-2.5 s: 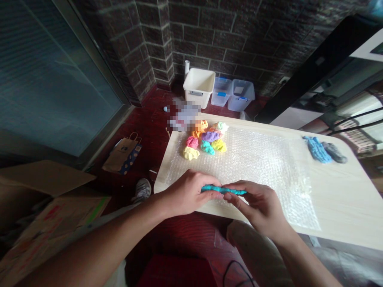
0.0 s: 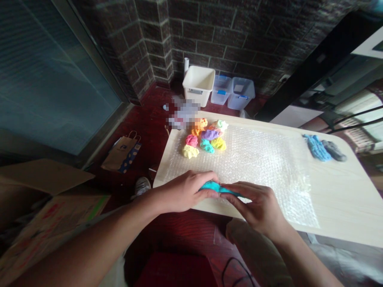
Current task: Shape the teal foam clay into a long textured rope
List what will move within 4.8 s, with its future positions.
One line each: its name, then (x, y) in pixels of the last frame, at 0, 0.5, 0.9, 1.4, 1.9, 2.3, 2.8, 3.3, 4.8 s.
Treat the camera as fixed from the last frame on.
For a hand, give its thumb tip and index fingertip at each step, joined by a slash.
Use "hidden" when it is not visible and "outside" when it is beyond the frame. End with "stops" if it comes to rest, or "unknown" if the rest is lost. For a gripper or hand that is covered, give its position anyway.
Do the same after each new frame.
left hand: (220, 196)/(221, 191) (214, 191)/(211, 197) (217, 194)/(213, 198) (219, 194)/(215, 197) (218, 193)/(212, 197) (219, 193)/(212, 197) (219, 193)/(211, 199) (216, 195)/(211, 196) (212, 196)/(210, 194)

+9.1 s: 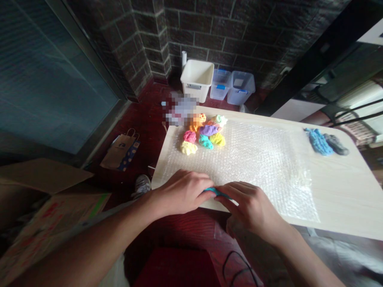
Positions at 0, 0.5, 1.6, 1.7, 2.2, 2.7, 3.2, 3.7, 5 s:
left hand: (214, 194)/(211, 196) (212, 194)/(213, 194) (215, 194)/(215, 193) (215, 194)/(216, 191) (215, 193)/(214, 192) (216, 192)/(212, 194) (216, 192)/(217, 190) (216, 190)/(216, 192) (215, 191)/(216, 186)
right hand: (218, 198)/(213, 194) (218, 196)/(211, 188) (220, 197)/(212, 190) (220, 196)/(213, 188) (219, 196)/(213, 189) (219, 197)/(213, 185) (220, 198)/(212, 185) (220, 194)/(214, 183) (222, 193)/(216, 187)

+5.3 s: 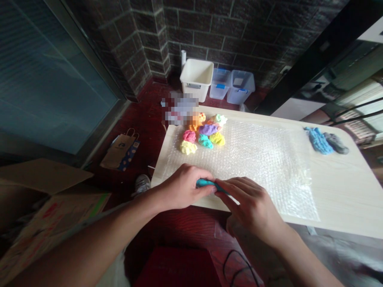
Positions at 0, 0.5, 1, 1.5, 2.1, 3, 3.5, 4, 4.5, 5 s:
teal foam clay strip: (218, 187) (220, 188) (218, 186) (218, 185) (218, 185) (223, 184) (227, 176) (230, 176) (225, 181) (221, 185)
left hand: (214, 188)/(215, 189) (218, 191)/(216, 191) (215, 186)/(218, 186) (217, 187)/(218, 186) (218, 187)/(218, 186) (216, 182)/(218, 181) (224, 183)/(215, 149) (227, 188)/(221, 199) (218, 186)/(219, 190) (220, 193)/(212, 191)
right hand: (219, 194)/(213, 183) (218, 196)/(216, 182) (220, 193)/(213, 182) (219, 193)/(216, 182) (221, 192)/(213, 184) (221, 191)/(217, 178) (227, 185)/(223, 178) (229, 184)/(228, 178) (228, 184)/(227, 171) (228, 188)/(228, 180)

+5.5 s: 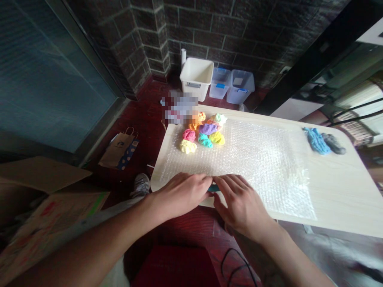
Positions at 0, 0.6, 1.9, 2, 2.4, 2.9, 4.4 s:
teal foam clay strip: (214, 188) (215, 188) (217, 181) (217, 180) (221, 178) (221, 174) (207, 164)
left hand: (211, 195)/(207, 189) (215, 194)/(216, 186) (218, 184)/(218, 181) (217, 183)/(218, 180) (215, 176)/(217, 177) (212, 170)/(214, 170) (189, 146)/(191, 152)
right hand: (219, 193)/(212, 184) (216, 188)/(220, 191) (216, 177)/(218, 182) (215, 176)/(217, 181) (216, 171)/(221, 179) (218, 170)/(221, 178) (219, 174)/(227, 183)

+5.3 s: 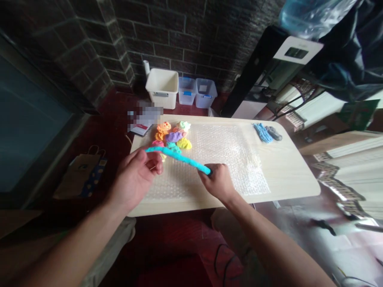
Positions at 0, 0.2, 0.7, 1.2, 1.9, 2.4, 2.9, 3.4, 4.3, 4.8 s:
teal foam clay strip: (183, 159) (181, 152) (154, 154) (142, 152) (136, 151) (157, 158) (158, 152) (141, 152) (156, 149) (186, 171)
left hand: (148, 151)/(160, 151) (184, 170)/(188, 155) (172, 145)/(165, 166) (153, 145)/(154, 165) (144, 141)/(145, 165) (172, 157)/(168, 168) (169, 144)/(163, 166) (145, 133)/(143, 148) (161, 142)/(165, 146) (195, 175)/(190, 180)
right hand: (200, 170)/(208, 182) (195, 170)/(206, 182) (169, 185)/(178, 192) (148, 190)/(158, 192) (149, 191)/(158, 193) (153, 194)/(167, 195) (157, 193)/(169, 196) (159, 195)/(170, 187) (161, 196)/(164, 203) (196, 158)/(190, 159)

